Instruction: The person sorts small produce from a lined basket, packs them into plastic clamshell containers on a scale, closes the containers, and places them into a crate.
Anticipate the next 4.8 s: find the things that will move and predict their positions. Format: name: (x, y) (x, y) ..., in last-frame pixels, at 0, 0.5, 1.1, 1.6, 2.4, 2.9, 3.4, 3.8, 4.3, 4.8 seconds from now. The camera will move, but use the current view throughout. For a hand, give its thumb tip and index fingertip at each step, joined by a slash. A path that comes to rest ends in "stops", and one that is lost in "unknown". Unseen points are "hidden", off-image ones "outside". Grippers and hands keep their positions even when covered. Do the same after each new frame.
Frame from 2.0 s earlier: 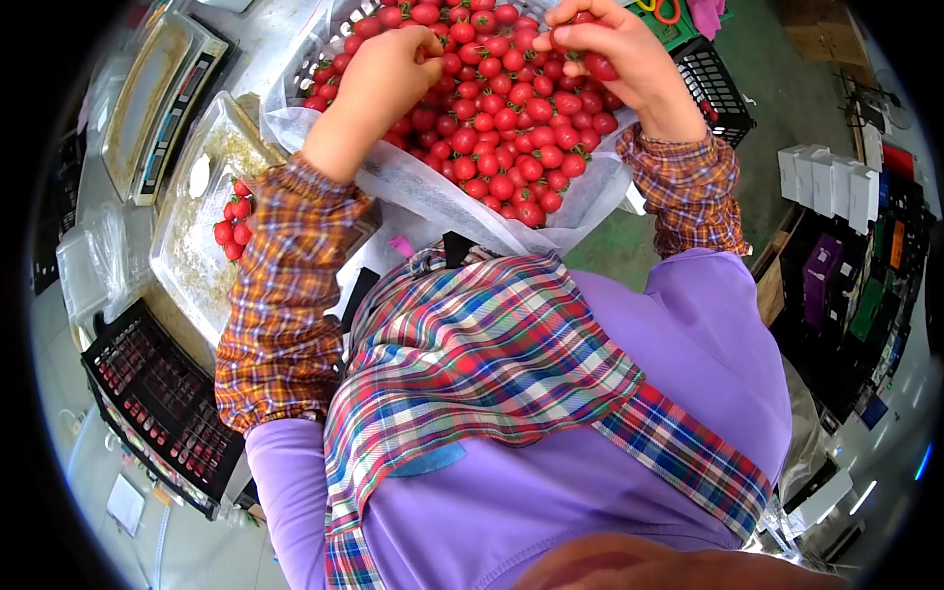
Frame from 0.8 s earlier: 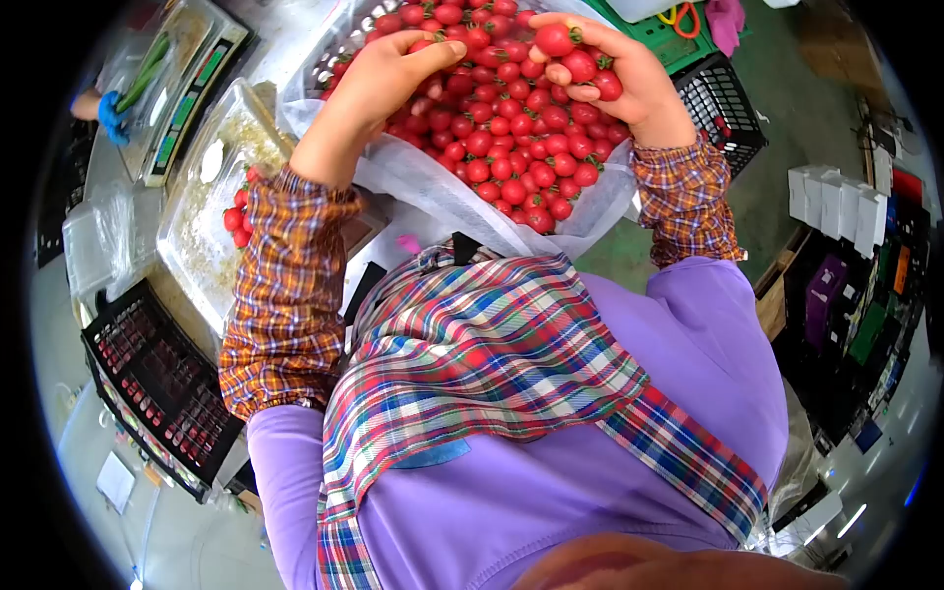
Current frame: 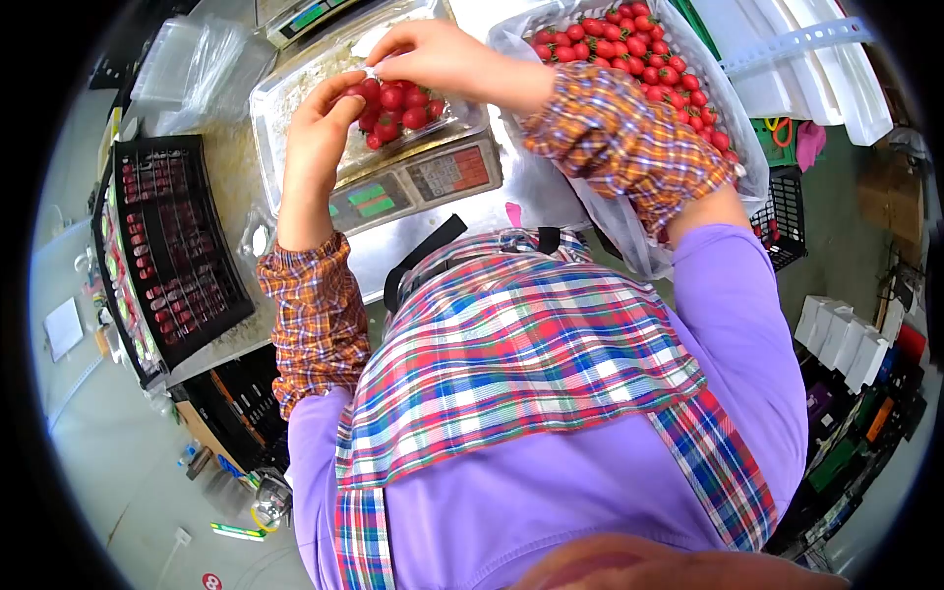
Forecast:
pair of cherry tomatoes: hidden hidden hidden (631, 78) (415, 64) (439, 59) (448, 56) hidden hidden hidden
left hand: (354, 96)/(363, 77) (362, 101)/(356, 89) (374, 92)/(362, 82) (400, 92)/(408, 82) (357, 106)/(343, 93) (217, 111)/(222, 91) (382, 119)/(367, 105) (290, 137)/(284, 129) (223, 180)/(224, 168) (240, 184)/(242, 173)
right hand: (378, 73)/(374, 62) (632, 46)/(631, 24) (637, 87)/(635, 73) (641, 61)/(618, 62) (418, 60)/(412, 54) (412, 21)/(399, 42) (441, 69)/(441, 36) (503, 39)/(502, 18) (427, 67)/(425, 53) (398, 93)/(400, 73)

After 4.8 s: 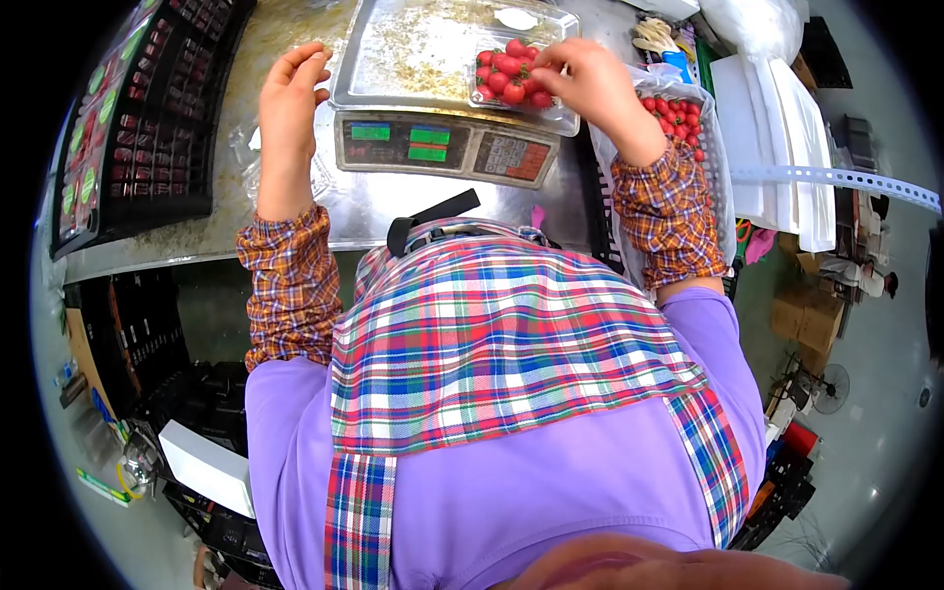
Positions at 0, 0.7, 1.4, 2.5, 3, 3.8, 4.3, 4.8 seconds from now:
red cherry tomato: (540, 66) (647, 87) (587, 95) hidden hidden hidden hidden hidden
left hand: (321, 53)/(324, 46) (320, 64)/(320, 55) (457, 55)/(454, 45) (503, 45)/(502, 38) (485, 73)/(504, 63) (462, 49)/(467, 41) (457, 27)/(449, 22) (464, 18)/(461, 21)
right hand: (533, 73)/(541, 60) (652, 57)/(640, 59) (564, 91)/(570, 72) (520, 98)/(529, 89) (515, 96)/(520, 77) (528, 53)/(517, 45) (560, 71)/(552, 54) (568, 80)/(567, 63)

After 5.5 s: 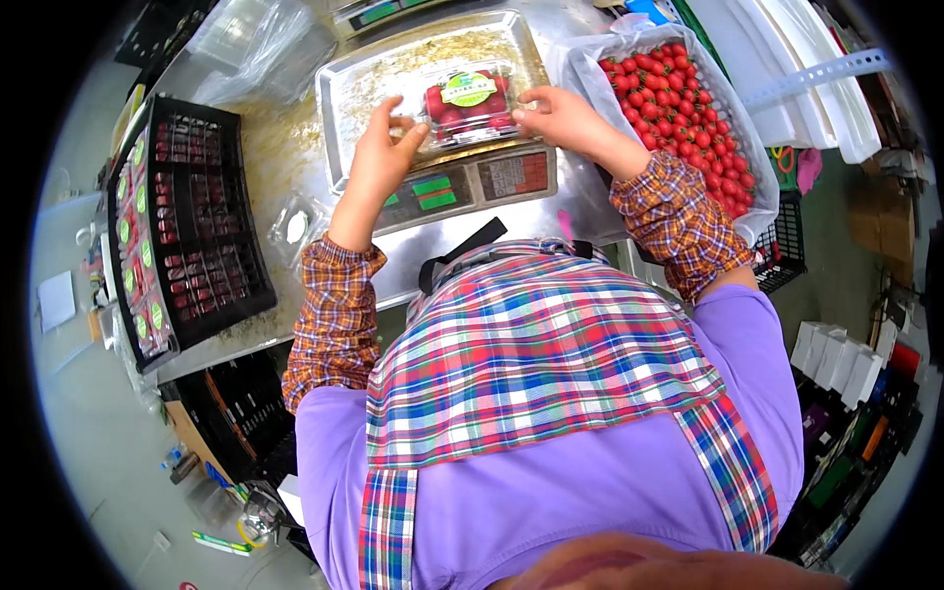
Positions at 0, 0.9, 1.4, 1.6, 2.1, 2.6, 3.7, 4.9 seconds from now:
clear plastic clamshell container: (469, 106) (302, 132) (119, 211) (102, 210) (123, 183) hidden (141, 176) hidden
clear plastic clamshell container: (299, 236) (299, 236) (299, 236) (299, 236) (299, 236) (299, 236) (343, 221) (661, 69)
left hand: (426, 129)/(405, 99) (268, 167)/(271, 125) (99, 245)/(101, 235) (86, 238)/(92, 228) (108, 199)/(110, 216) (114, 165)/(108, 157) (346, 235)/(335, 234) (691, 148)/(694, 133)
right hand: (515, 114)/(524, 95) (396, 145)/(388, 117) (468, 128)/(460, 114) (520, 139)/(517, 125) (528, 151)/(527, 140) (525, 153)/(520, 144) (653, 188)/(642, 181) (777, 124)/(768, 110)

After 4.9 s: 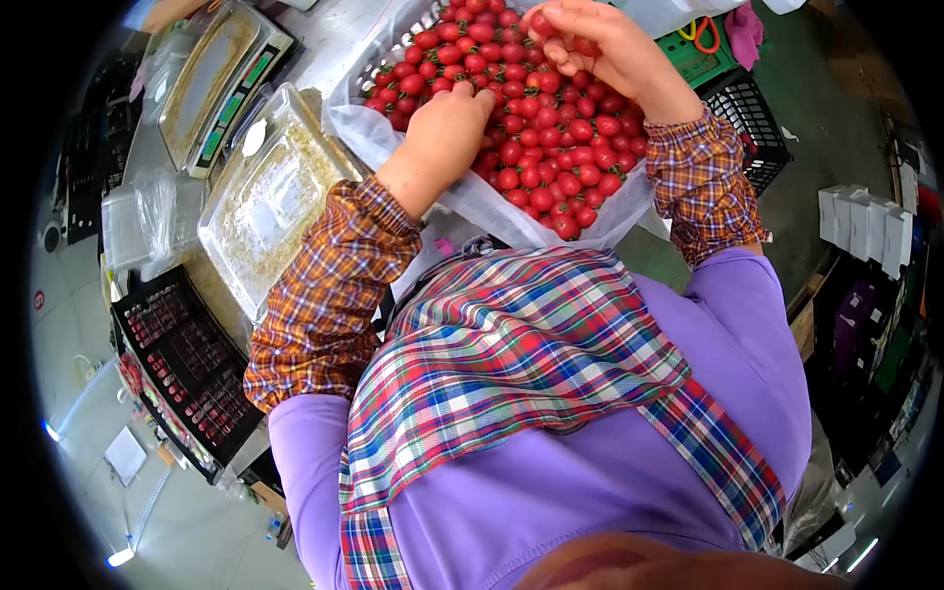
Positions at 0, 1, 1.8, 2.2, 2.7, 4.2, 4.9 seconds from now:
handful of cherry tomatoes: (561, 34) (551, 72) (513, 118) (600, 64) (605, 61) (597, 41) (311, 147)
left hand: (484, 133)/(478, 113) (470, 88)/(464, 93) (475, 136)/(474, 118) (481, 102)/(479, 98) (551, 118)/(523, 94) (528, 90)/(517, 83) (212, 247)/(228, 229)
right hand: (560, 33)/(535, 23) (527, 79)/(523, 73) (524, 130)/(509, 108) (612, 16)/(556, 16) (596, 19)/(590, 26) (568, 35)/(569, 27) (275, 119)/(274, 146)

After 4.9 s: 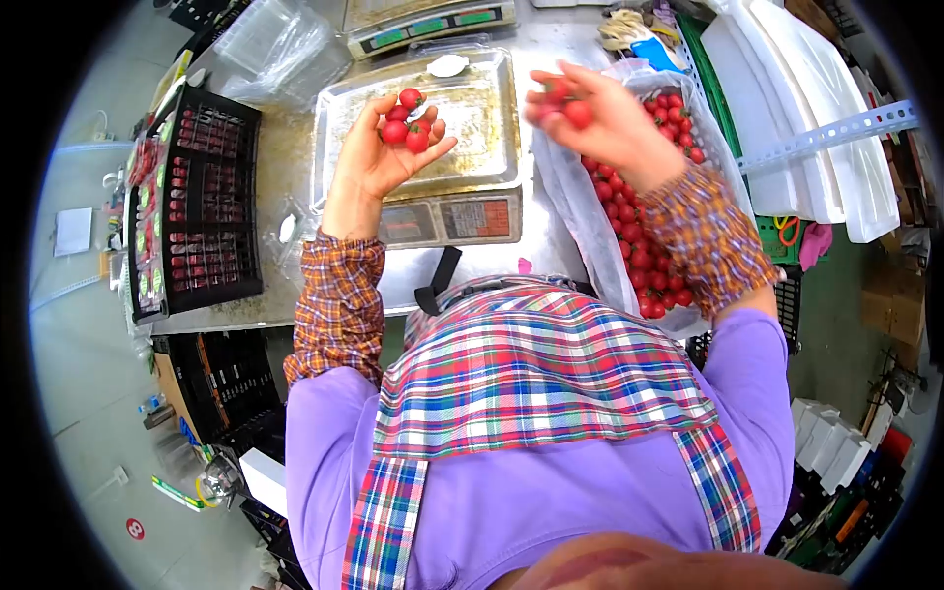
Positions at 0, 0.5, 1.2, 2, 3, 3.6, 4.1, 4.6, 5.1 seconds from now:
handful of cherry tomatoes: (406, 122) (417, 100) hidden hidden hidden hidden hidden hidden hidden
handful of cherry tomatoes: hidden hidden hidden hidden hidden (648, 126) (640, 113) (632, 101) (550, 87)
handful of cherry tomatoes: hidden hidden hidden hidden hidden (735, 140) (728, 140) (721, 140) (662, 151)
left hand: (395, 97)/(419, 99) (436, 96)/(433, 95) (633, 108)/(634, 97) (655, 145)/(646, 128) (647, 151)/(628, 141) (652, 92)/(671, 116) (640, 152)/(641, 147) (641, 66)/(654, 83) (637, 162)/(635, 158)
right hand: (560, 65)/(532, 79) (493, 74)/(478, 71) (694, 130)/(690, 114) (674, 144)/(680, 132) (651, 158)/(669, 154) (752, 112)/(728, 111) (658, 151)/(655, 135) (735, 111)/(724, 115) (663, 159)/(661, 148)

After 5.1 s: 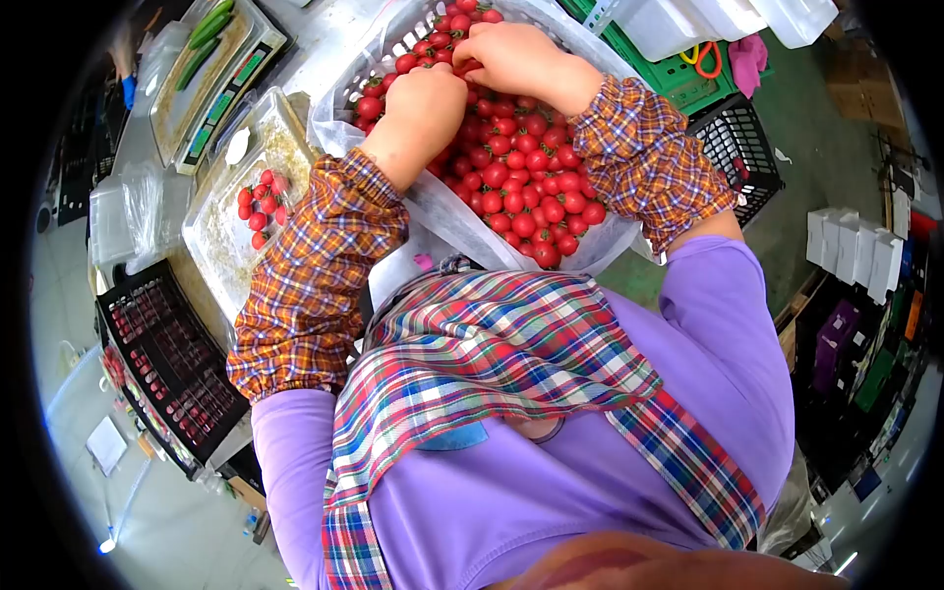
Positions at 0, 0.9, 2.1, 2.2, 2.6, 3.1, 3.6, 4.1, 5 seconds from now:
handful of cherry tomatoes: (283, 123) (206, 210) hidden hidden hidden hidden hidden hidden hidden
handful of cherry tomatoes: (468, 66) (281, 146) hidden hidden hidden hidden hidden hidden hidden
left hand: (444, 100)/(443, 95) (192, 200)/(199, 192) (248, 206)/(241, 188) (275, 178)/(271, 159) (468, 136)/(478, 122) (436, 105)/(438, 85) (437, 93)/(419, 90) (395, 77)/(413, 58) (420, 120)/(424, 93)
right hand: (473, 74)/(465, 64) (233, 146)/(238, 141) (463, 83)/(469, 81) (470, 59)/(465, 63) (485, 34)/(484, 38) (494, 72)/(491, 57) (489, 69)/(480, 59) (491, 65)/(481, 53) outside

